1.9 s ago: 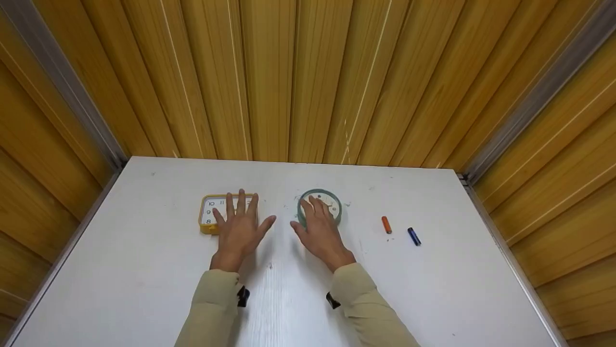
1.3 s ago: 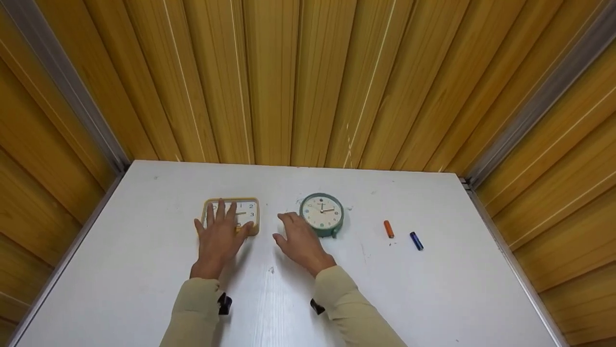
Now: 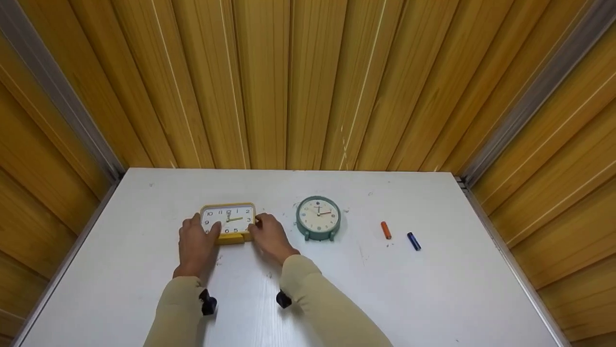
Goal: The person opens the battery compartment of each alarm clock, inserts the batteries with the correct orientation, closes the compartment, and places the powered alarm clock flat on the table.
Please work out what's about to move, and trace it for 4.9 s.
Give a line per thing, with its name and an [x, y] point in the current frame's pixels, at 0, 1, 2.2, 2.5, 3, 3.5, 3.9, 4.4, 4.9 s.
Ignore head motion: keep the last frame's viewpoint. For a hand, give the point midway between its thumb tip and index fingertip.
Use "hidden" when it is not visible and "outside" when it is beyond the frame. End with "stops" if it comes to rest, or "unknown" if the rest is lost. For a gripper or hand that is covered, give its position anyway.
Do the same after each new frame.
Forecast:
yellow rectangular alarm clock: [228, 222] [230, 226] [234, 234] [235, 237] [240, 243] [247, 247] [255, 253] [265, 257] [277, 261]
left hand: [213, 222] [207, 227] [209, 236] [210, 237] [215, 243] [222, 249] [230, 253] [241, 259] [253, 264]
right hand: [258, 223] [259, 230] [264, 230] [266, 232] [272, 237] [279, 242] [288, 247] [297, 250] [310, 256]

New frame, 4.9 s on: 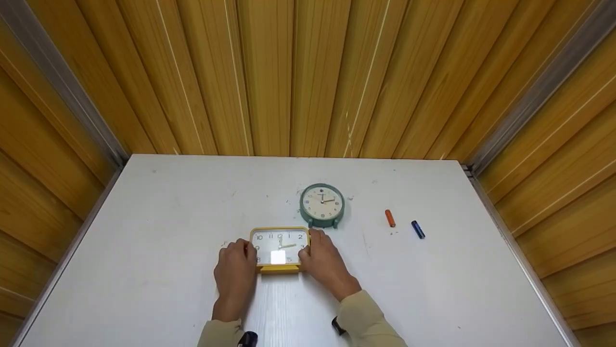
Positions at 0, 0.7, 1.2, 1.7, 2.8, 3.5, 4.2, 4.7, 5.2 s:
yellow rectangular alarm clock: [280, 248] [302, 250] [315, 248] [316, 248] [319, 251] [321, 251] [320, 245] stops
left hand: [256, 250] [278, 251] [292, 248] [293, 247] [294, 251] [297, 253] [296, 243] [298, 237] [305, 235]
right hand: [313, 242] [333, 245] [345, 242] [346, 241] [350, 244] [353, 245] [351, 242] [349, 249] [345, 249]

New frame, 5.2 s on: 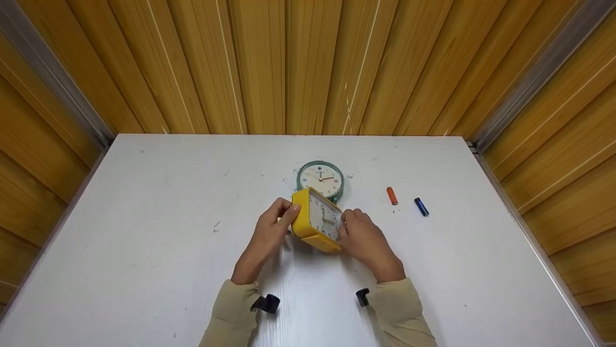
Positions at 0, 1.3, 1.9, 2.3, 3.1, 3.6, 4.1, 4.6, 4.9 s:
yellow rectangular alarm clock: [319, 221] [321, 221] [326, 221] [337, 222] [339, 222] [343, 222] [347, 222] [348, 224] [344, 227]
left hand: [302, 212] [315, 208] [323, 210] [333, 216] [333, 231] [329, 231] [331, 230] [327, 232] [331, 239]
right hand: [345, 227] [335, 217] [339, 214] [352, 214] [347, 209] [361, 205] [369, 209] [375, 215] [372, 217]

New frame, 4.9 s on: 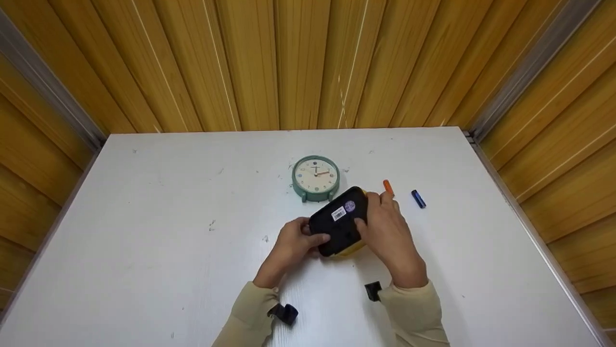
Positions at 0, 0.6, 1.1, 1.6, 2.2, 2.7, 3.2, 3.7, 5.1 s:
yellow rectangular alarm clock: [340, 222] [338, 220] [337, 227] [330, 228] [329, 228] [327, 226] [323, 227] stops
black battery compartment cover: [343, 227] [341, 224] [339, 231] [331, 233] [330, 232] [329, 231] [326, 231] [323, 233] [320, 233]
left hand: [328, 234] [322, 224] [320, 227] [313, 227] [311, 225] [308, 224] stops
right hand: [368, 211] [370, 214] [368, 222] [360, 224] [360, 221] [350, 220] [341, 228] [338, 231] [330, 235]

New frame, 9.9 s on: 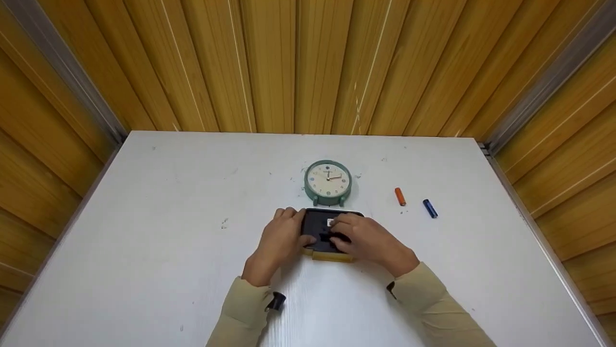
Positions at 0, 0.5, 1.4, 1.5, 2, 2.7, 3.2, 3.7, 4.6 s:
black battery compartment cover: [329, 236] [328, 234] [327, 234] [327, 234] [328, 232] [351, 221] [369, 210] [374, 219] [371, 225]
right hand: [336, 241] [336, 238] [335, 241] [336, 241] [338, 240] [358, 228] [380, 222] [384, 227] [381, 232]

